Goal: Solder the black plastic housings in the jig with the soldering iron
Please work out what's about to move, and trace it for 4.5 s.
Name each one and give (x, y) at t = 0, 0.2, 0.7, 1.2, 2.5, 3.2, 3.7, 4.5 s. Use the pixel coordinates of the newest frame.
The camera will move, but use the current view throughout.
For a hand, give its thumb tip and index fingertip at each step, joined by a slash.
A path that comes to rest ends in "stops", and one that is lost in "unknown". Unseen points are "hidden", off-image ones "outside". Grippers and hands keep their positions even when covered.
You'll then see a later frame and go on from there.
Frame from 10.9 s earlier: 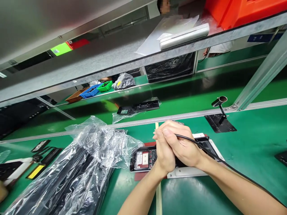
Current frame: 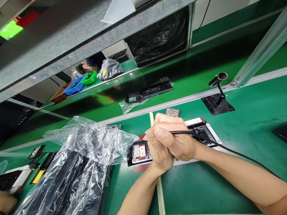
soldering iron with yellow handle and black cord: (166, 138) (166, 138) (160, 137) (167, 138) (170, 140) (169, 145) stops
right hand: (157, 129)/(144, 143) (156, 131)/(145, 144) (144, 134)/(144, 138) (159, 130)/(148, 141) (173, 123)/(164, 140) (180, 121)/(181, 140) (181, 125)/(181, 142) (179, 126)/(181, 143)

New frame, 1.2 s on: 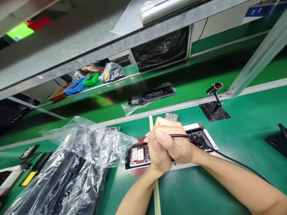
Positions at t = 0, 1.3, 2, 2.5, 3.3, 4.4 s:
soldering iron with yellow handle and black cord: (166, 141) (169, 143) (168, 147) (168, 148) (168, 148) (164, 150)
left hand: (155, 132)/(165, 141) (151, 136)/(156, 143) (164, 148)/(164, 149) (164, 148)/(164, 150) (164, 148)/(164, 150) (164, 146)/(166, 149)
right hand: (159, 132)/(147, 143) (173, 127)/(163, 143) (179, 125)/(179, 143) (180, 129)/(179, 145) (178, 129)/(179, 146) (171, 130)/(176, 149)

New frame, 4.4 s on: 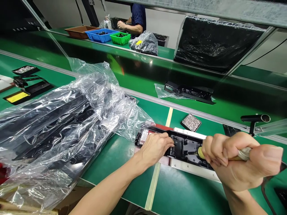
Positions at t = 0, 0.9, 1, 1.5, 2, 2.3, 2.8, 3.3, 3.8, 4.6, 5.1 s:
soldering iron with yellow handle and black cord: (214, 153) (214, 152) (213, 151) (211, 151) (214, 142) (213, 140) (207, 138) (206, 135) (210, 137) (213, 134) (212, 134)
right hand: (264, 141)/(230, 160) (253, 135)/(235, 159) (253, 132)/(233, 155) (248, 137)/(243, 156) (262, 116)/(245, 142) (253, 115)/(240, 139) (236, 113)/(227, 136) (231, 112)/(224, 134) (227, 112)/(220, 133) (225, 114)/(213, 134) (224, 114)/(212, 133)

